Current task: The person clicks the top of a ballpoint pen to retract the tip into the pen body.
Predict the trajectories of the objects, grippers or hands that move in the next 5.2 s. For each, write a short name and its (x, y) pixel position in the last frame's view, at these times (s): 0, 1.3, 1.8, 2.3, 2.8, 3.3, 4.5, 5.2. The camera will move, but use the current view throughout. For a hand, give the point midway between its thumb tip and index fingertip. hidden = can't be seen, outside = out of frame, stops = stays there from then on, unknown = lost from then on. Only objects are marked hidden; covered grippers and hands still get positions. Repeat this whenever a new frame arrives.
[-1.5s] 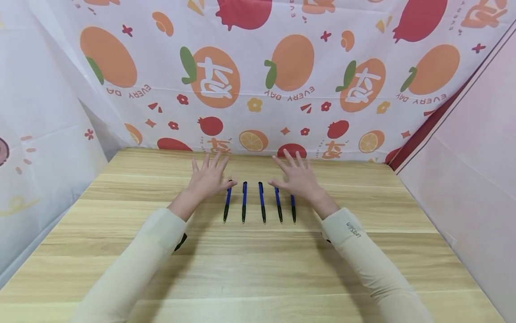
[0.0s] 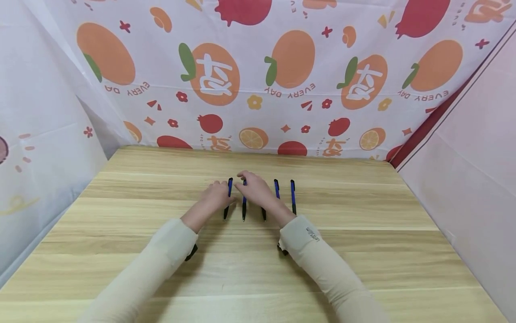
blue and black ballpoint pen: (228, 198) (231, 195) (236, 192) (240, 192) (244, 192) (245, 191) (247, 193) (248, 194)
left hand: (216, 194) (220, 194) (224, 192) (229, 193) (232, 195) (232, 197) stops
right hand: (221, 179) (228, 175) (227, 173) (228, 171) (229, 171) stops

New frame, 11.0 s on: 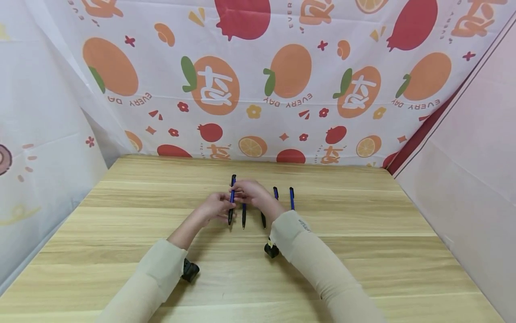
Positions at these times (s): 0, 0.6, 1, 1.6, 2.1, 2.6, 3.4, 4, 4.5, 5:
blue and black ballpoint pen: (232, 199) (227, 203) (224, 206) stops
blue and black ballpoint pen: (244, 208) (244, 208) (244, 208) (244, 208) (244, 208) (245, 208) (246, 203) (247, 198) stops
left hand: (220, 204) (214, 213) (209, 213) (211, 214) (215, 203) (231, 207) (237, 207) stops
right hand: (217, 188) (215, 196) (215, 199) (215, 195) (230, 188) (234, 192) (233, 189) (232, 181) stops

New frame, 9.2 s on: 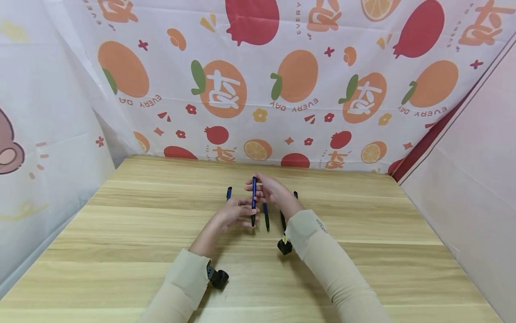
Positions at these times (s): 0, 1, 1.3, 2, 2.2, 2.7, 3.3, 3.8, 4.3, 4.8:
left hand: (242, 208) (240, 207) (241, 207) (238, 216) (237, 217) (236, 213) (235, 216) (245, 207) (255, 213) (256, 213)
right hand: (236, 179) (234, 182) (234, 184) (234, 192) (234, 194) (234, 196) (237, 193) (249, 193) (251, 198) (255, 199)

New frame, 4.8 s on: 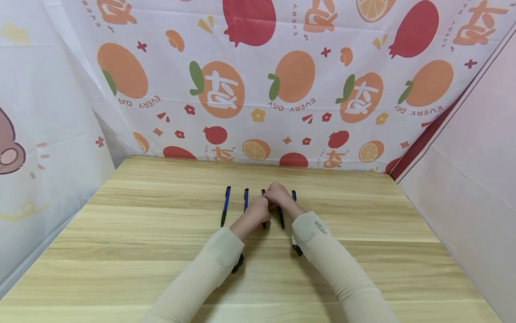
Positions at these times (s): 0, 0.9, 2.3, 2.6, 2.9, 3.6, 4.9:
right hand: (253, 198) (251, 190) (249, 185) (249, 185) (249, 184) stops

